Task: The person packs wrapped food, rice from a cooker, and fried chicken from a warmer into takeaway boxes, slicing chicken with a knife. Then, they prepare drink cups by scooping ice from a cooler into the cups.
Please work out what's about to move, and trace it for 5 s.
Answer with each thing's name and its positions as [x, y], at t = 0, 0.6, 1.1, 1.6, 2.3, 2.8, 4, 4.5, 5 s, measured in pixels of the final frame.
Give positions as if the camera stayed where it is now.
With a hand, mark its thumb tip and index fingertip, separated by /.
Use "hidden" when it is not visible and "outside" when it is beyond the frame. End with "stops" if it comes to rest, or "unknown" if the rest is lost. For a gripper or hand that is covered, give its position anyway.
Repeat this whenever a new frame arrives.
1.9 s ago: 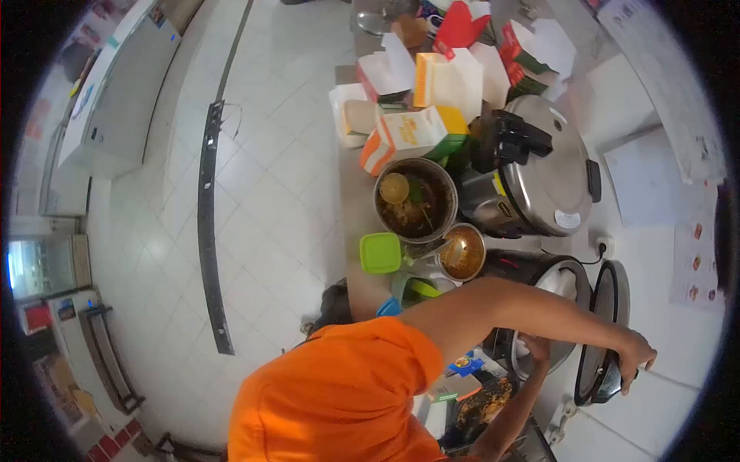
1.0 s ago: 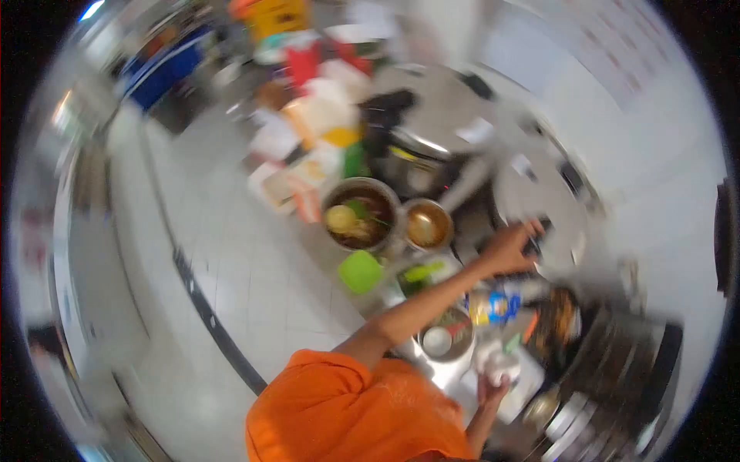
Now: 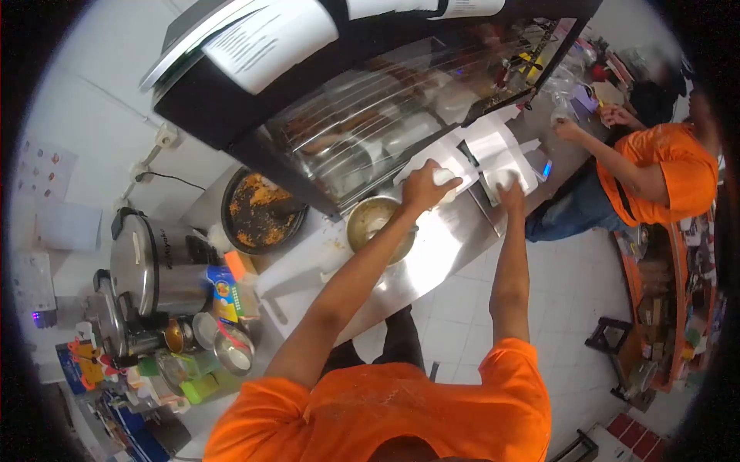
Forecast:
rice cooker lid: [133, 263] [133, 263] [133, 263] [113, 253] [129, 268] [135, 267] hidden [137, 261] [137, 261]
wrapped rice portion: [502, 180] [421, 210] hidden hidden hidden hidden hidden hidden hidden
wrapped rice portion: [444, 180] [407, 190] [407, 190] [407, 190] [407, 190] [407, 190] hidden hidden hidden
wrapped rice portion: hidden hidden hidden [149, 274] [169, 336] [470, 161] hidden hidden hidden
left hand: [459, 184]/[436, 173] [300, 284]/[298, 277] [120, 326]/[110, 318] [72, 291]/[60, 286] [102, 314]/[86, 311] [126, 317]/[120, 315] [250, 427]/[249, 422] [213, 444]/[215, 443] [244, 446]/[245, 445]
right hand: [496, 183]/[513, 172] [388, 326]/[386, 329] [204, 333]/[205, 331] [147, 279]/[147, 269] [169, 335]/[168, 314] [471, 156]/[475, 162] [258, 396]/[260, 396] [201, 437]/[204, 436] [169, 422]/[172, 422]

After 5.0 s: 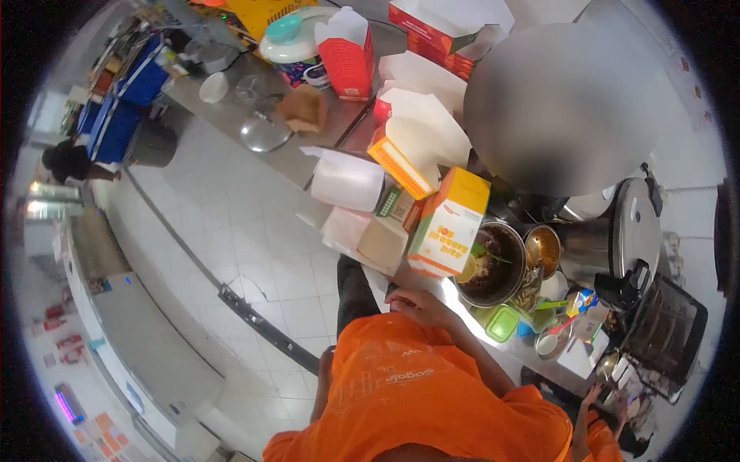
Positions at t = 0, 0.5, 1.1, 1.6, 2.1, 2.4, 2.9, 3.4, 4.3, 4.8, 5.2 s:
rice cooker lid: [636, 245] [636, 245] [636, 245] [636, 245] [636, 245] [636, 245] [636, 245] [636, 245] [638, 247] [661, 253] [674, 239]
red and green takeaway box: [347, 179] [347, 179] [347, 179] [341, 183] [322, 171] [323, 170] [332, 154] [497, 390] [566, 386] [584, 368] [615, 395]
stack of red and green takeaway boxes: [347, 185] [347, 185] [347, 185] [344, 190] [327, 181] [327, 181] [296, 174] [342, 178] [399, 191] stops
left hand: [338, 348]/[337, 345] [298, 245]/[299, 247] [290, 210]/[294, 214] [306, 193]/[308, 180] [313, 209]/[300, 163] [309, 216]/[297, 171] [308, 203]/[286, 169] [329, 212]/[319, 192] [640, 307]/[651, 286] [684, 306]/[698, 274] [705, 283]/[713, 242]
right hand: [395, 306]/[390, 302] [371, 253]/[368, 254] [406, 172]/[402, 171] [324, 184]/[331, 179] [297, 193]/[304, 196] [294, 195]/[299, 200] [325, 171]/[331, 188] [465, 423]/[456, 416] [564, 381]/[566, 381] [592, 358]/[586, 363] [603, 266]/[605, 252]

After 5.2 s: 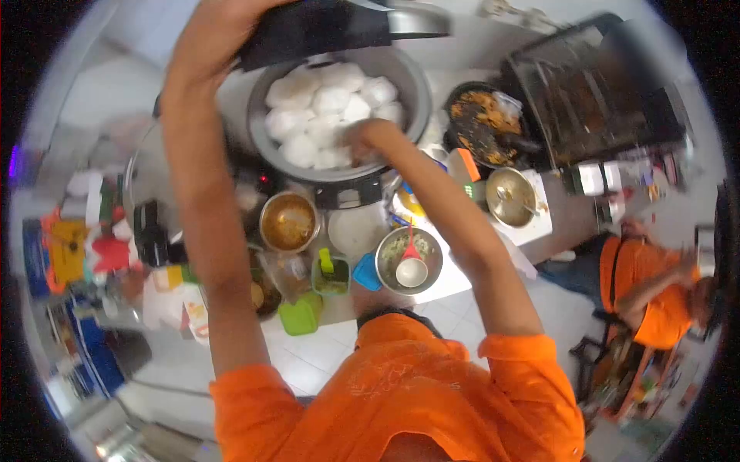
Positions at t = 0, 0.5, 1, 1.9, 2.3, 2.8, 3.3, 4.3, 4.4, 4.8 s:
rice cooker lid: [341, 25] [347, 86] [337, 93] stops
wrapped rice portion: [350, 141] [480, 253] [549, 249] [599, 223] [600, 226] [598, 230] [603, 218] [625, 237] [625, 237] hidden
left hand: outside [368, 178]/[313, 100] [371, 184]/[347, 159] [538, 237]/[541, 234] [539, 236]/[540, 236] [537, 246]/[540, 243] [533, 256]/[536, 253] [472, 315]/[477, 312] [458, 327]/[463, 323] [372, 364]/[374, 357]
right hand: [352, 158]/[348, 140] [480, 255]/[474, 243] [549, 246]/[548, 246] [601, 221]/[597, 222] [602, 224]/[598, 223] [600, 228]/[597, 228] [609, 234]/[606, 234] [619, 351]/[607, 347] [615, 378]/[601, 377] outside

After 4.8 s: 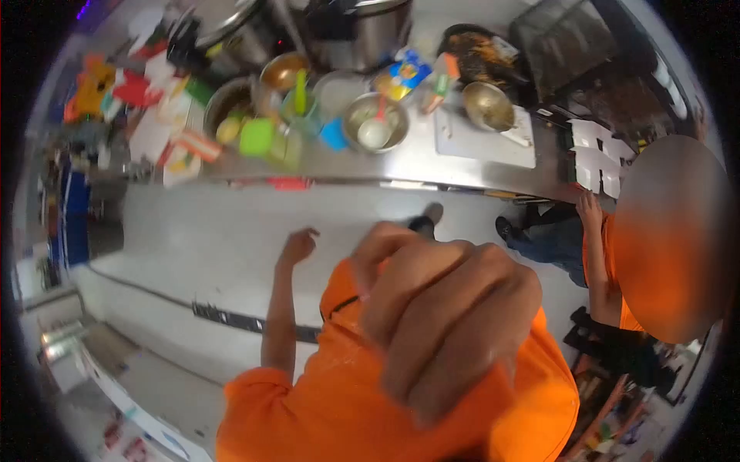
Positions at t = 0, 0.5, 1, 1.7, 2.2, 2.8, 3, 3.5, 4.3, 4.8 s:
red and green takeaway box: hidden hidden [73, 166] [154, 141] [137, 138] [138, 135] [135, 131] [134, 100] [532, 149] [548, 111]
left hand: [311, 239]/[315, 234] [272, 278]/[273, 271] [234, 271]/[231, 267] [150, 185]/[140, 180] [149, 157]/[132, 147] [147, 158]/[132, 149] [146, 156]/[131, 149] [166, 159]/[151, 150] [154, 153]/[141, 154] [120, 138]/[119, 136]
right hand: [511, 416]/[417, 401] [133, 362]/[137, 366] [95, 197]/[101, 213] [150, 169]/[152, 160] [136, 152]/[142, 153] [132, 147]/[137, 148] [126, 140]/[129, 141] [113, 126]/[119, 129] [502, 130]/[519, 133] [305, 18]/[309, 15]

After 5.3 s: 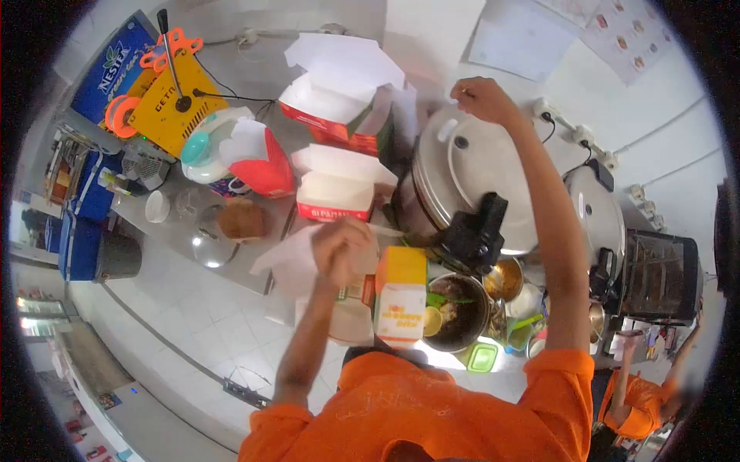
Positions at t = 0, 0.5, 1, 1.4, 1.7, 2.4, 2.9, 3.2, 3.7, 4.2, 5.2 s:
rice cooker lid: [599, 219] [599, 219] [599, 219] [599, 219] [599, 219] [599, 219] [599, 219] [599, 219] [597, 232] [628, 216] [624, 220]
wrapped rice portion: hidden hidden hidden hidden hidden hidden hidden hidden hidden [595, 252] [592, 351]
blue takeaway box: hidden hidden hidden [432, 77] [424, 59] [549, 292] [580, 363] [581, 350] [585, 343] stops
left hand: [355, 243]/[360, 245] [314, 267]/[317, 265] [333, 243]/[336, 240] [374, 217]/[374, 206] [427, 153]/[422, 124] [520, 303]/[517, 261] [587, 376]/[612, 347] [610, 300]/[615, 274] [616, 287]/[619, 265] [676, 256]/[677, 218] [662, 242]/[659, 222]
right hand: [460, 98]/[460, 98] [411, 107]/[414, 102] [415, 106]/[414, 100] [420, 100]/[418, 94] [448, 69]/[445, 64] [564, 369]/[566, 345] [585, 387]/[579, 376] [585, 367]/[585, 363] [574, 374]/[574, 373] [593, 256]/[591, 247] [604, 349]/[595, 344]

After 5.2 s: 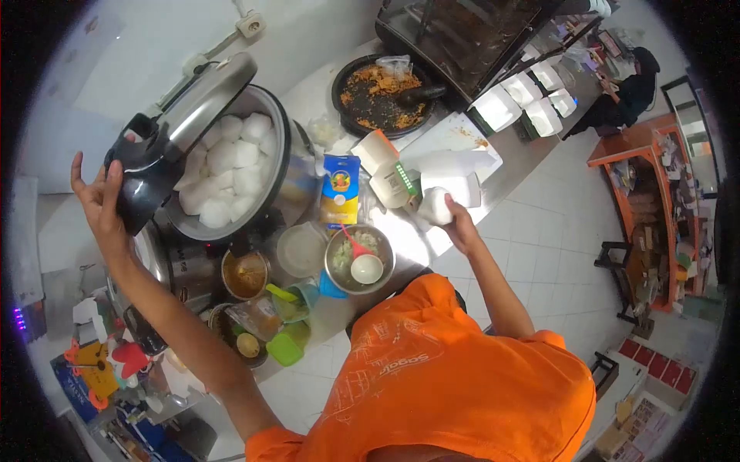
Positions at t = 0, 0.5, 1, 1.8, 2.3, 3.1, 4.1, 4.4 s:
rice cooker lid: [191, 121] [190, 125] [191, 121] [207, 141] [215, 158] stops
wrapped rice portion: [436, 207] [433, 185] [435, 187] [437, 189] [437, 189] [444, 189] hidden hidden
wrapped rice portion: hidden hidden [225, 152] [314, 213] [499, 107] [492, 120] hidden hidden
blue takeaway box: [451, 185] [451, 185] [451, 185] [451, 185] [451, 185] [460, 178] [527, 150] hidden
left hand: [113, 168]/[104, 159] [123, 180]/[109, 160] [113, 164]/[87, 147] [172, 208]/[125, 189] [219, 225]/[209, 219] [441, 218]/[444, 211] [421, 279]/[427, 278] [410, 304]/[407, 300]
right hand: [442, 195]/[430, 195] [421, 187]/[432, 173] [216, 154]/[222, 128] [312, 226]/[302, 178] [493, 101]/[506, 100] [484, 178]/[478, 168] [389, 195]/[384, 193] [361, 200]/[352, 199]

